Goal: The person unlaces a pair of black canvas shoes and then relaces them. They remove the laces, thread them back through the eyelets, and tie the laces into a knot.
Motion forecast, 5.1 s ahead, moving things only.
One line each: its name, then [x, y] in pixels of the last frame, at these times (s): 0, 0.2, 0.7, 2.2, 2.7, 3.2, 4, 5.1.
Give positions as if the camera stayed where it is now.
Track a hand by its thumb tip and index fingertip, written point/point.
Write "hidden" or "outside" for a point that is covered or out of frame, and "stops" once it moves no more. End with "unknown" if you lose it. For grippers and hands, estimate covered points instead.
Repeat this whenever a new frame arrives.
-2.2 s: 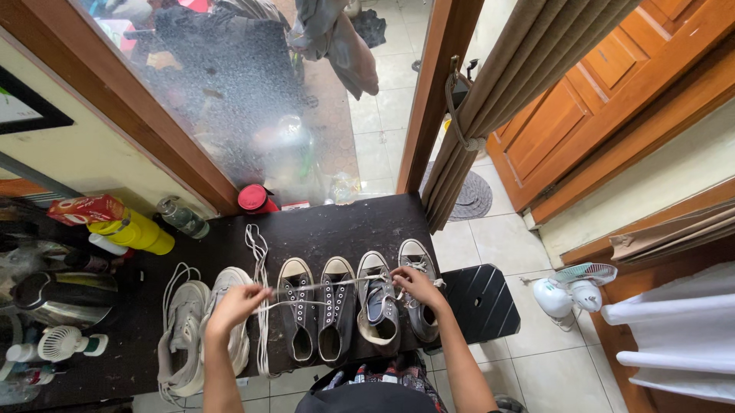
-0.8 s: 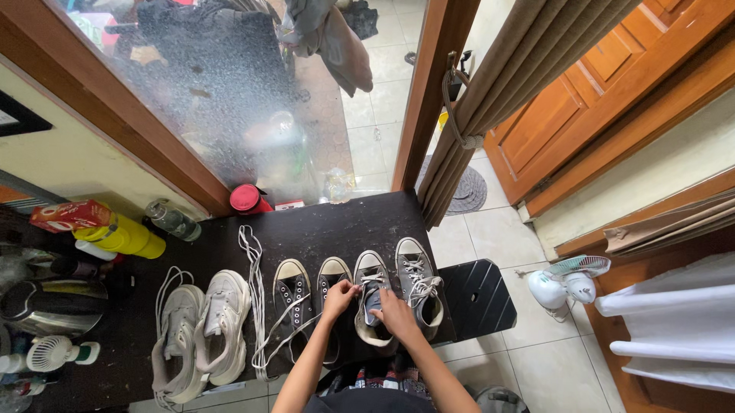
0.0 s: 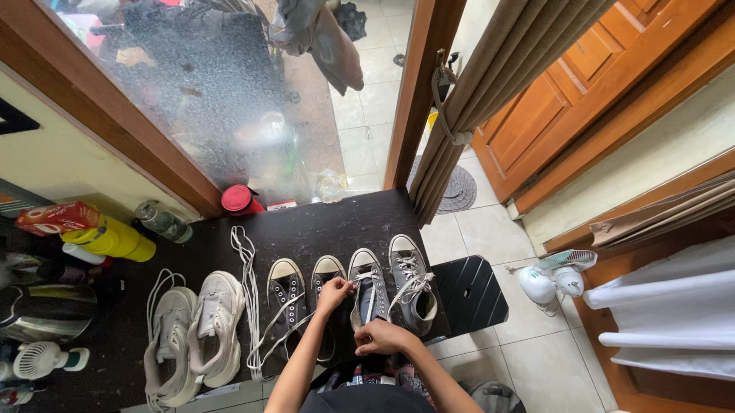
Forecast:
white shoelace: [361, 281] [361, 281] [360, 283] [359, 281] [349, 288] [323, 280] [332, 282] [331, 280]
left hand: [355, 277]/[355, 283] [356, 276]/[356, 283] [356, 279]/[354, 284] [349, 278]/[348, 280] [312, 314]/[305, 313] [308, 289]/[305, 286] [269, 287]/[278, 285] [295, 240]/[292, 251]
right hand: [358, 354]/[365, 349] [348, 351]/[355, 346] [350, 338]/[358, 339] [363, 302]/[364, 299] [376, 287]/[375, 285] [335, 277]/[334, 275] [327, 276]/[330, 268] [376, 318]/[374, 333]

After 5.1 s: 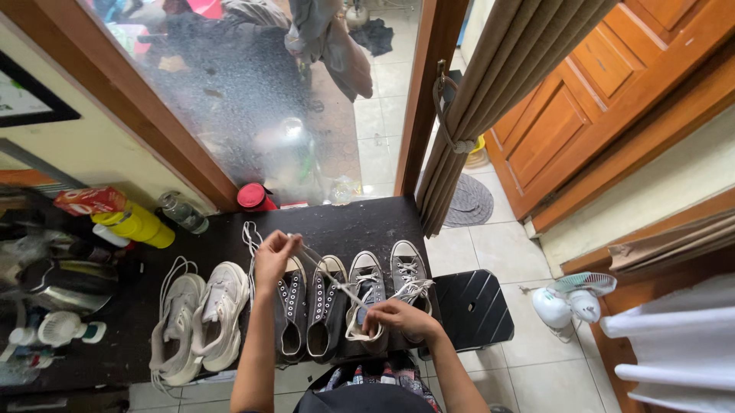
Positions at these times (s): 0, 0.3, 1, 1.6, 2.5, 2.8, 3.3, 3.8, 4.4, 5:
white shoelace: [328, 275] [322, 251] [344, 267] [339, 263] [339, 265] [348, 274] [349, 276] [388, 300] [367, 292] [363, 297]
left hand: [298, 235]/[295, 245] [285, 221]/[285, 218] [361, 303]/[352, 295] [354, 303]/[352, 298] [353, 302]/[352, 297] [355, 302]/[353, 298] [353, 302]/[352, 297] [359, 299]/[353, 282] [358, 303]/[363, 298] [353, 307]/[350, 300]
right hand: [367, 315]/[365, 330] [358, 296]/[354, 304] [353, 281]/[346, 280] [349, 285]/[345, 286] [348, 284]/[339, 277] [365, 294]/[367, 285] [366, 297]/[370, 293] [453, 338]/[456, 342] [384, 291]/[378, 301] [360, 311]/[364, 314]

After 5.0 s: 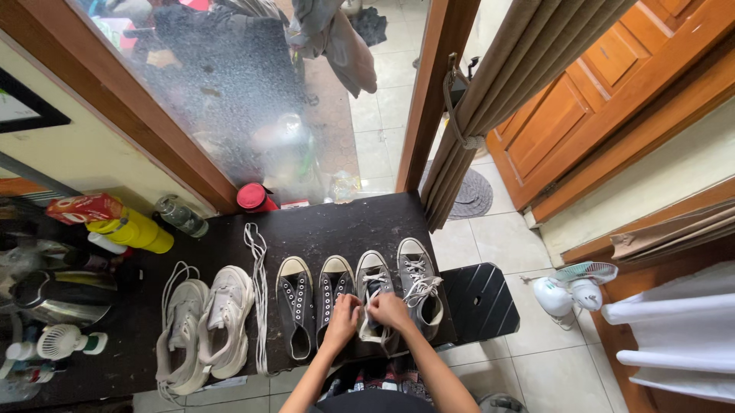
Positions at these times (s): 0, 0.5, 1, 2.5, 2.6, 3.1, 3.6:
left hand: [360, 307]/[357, 300] [363, 283]/[365, 276] [366, 285]/[363, 281] stops
right hand: [367, 310]/[370, 313] [382, 282]/[382, 279] [378, 283]/[378, 275] [369, 293]/[373, 293] [369, 292]/[373, 292] [372, 290]/[375, 294] [375, 295]/[380, 302]

